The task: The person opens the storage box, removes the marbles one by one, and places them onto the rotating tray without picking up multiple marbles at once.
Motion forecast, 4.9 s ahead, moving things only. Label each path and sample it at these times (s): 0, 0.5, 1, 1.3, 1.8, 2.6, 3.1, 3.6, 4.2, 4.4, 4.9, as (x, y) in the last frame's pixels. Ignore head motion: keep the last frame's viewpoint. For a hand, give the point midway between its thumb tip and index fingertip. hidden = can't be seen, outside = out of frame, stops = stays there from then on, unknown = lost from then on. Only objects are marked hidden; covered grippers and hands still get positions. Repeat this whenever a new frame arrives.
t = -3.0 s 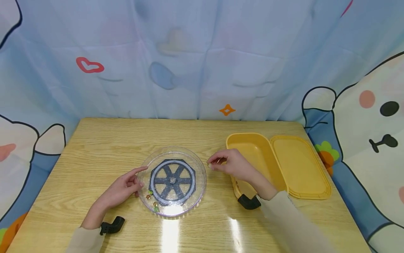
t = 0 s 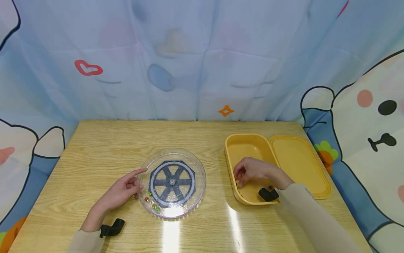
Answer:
blue glass marble: hidden hidden (237, 177) (239, 167) (226, 163) (186, 180) (161, 209) stops
right hand: (248, 181) (247, 182) (247, 176) (249, 167) (236, 164) (197, 180) (195, 181) (210, 171) (241, 163) (245, 168) (248, 185)

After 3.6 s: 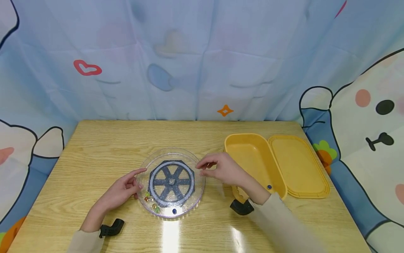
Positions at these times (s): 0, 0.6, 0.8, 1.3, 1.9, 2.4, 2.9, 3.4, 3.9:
clear greenish glass marble: hidden hidden hidden hidden hidden (237, 182) (229, 160) (200, 164) (182, 175)
right hand: (209, 170) (241, 162) (244, 168) (247, 184) (248, 186) (248, 179) (240, 160) (212, 164) (194, 176)

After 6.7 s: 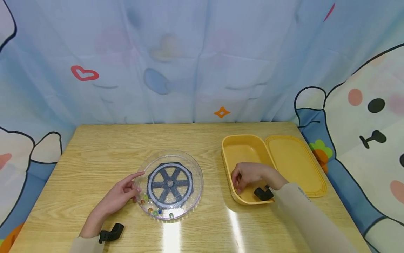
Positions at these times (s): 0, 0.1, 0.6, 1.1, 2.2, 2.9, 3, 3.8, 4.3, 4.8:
yellow-green glass marble: hidden hidden (232, 176) (224, 161) (180, 183) (149, 193) stops
right hand: (247, 189) (246, 188) (242, 175) (234, 162) (191, 185) (204, 174) (209, 170) (244, 179) (249, 192) (244, 182)

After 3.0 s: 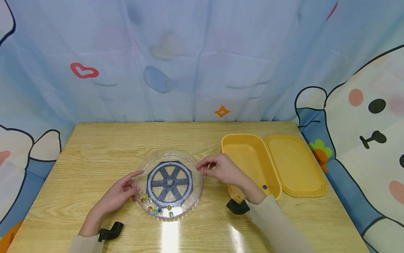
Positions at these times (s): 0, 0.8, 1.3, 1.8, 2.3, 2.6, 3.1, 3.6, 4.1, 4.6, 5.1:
yellow-green glass marble: hidden hidden hidden hidden hidden hidden (231, 166) (223, 154) (193, 172) (184, 182) (154, 200)
right hand: (209, 169) (244, 179) (249, 192) (244, 181) (239, 170) (239, 170) (241, 165) (234, 155) (205, 172) (197, 181) (205, 174)

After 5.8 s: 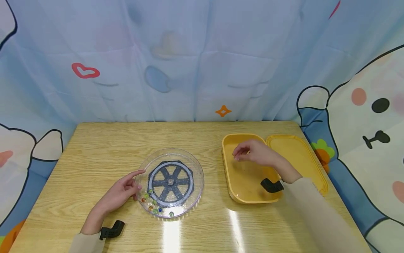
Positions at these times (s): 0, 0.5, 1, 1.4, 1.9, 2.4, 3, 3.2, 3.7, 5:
blue glass marble: (263, 189) (263, 189) (263, 189) (263, 189) (263, 189) (241, 195) (241, 194) (240, 189) (234, 174) (194, 173)
right hand: (244, 157) (258, 180) (250, 177) (250, 180) (254, 191) (253, 196) (253, 196) (252, 191) (245, 176) (204, 173)

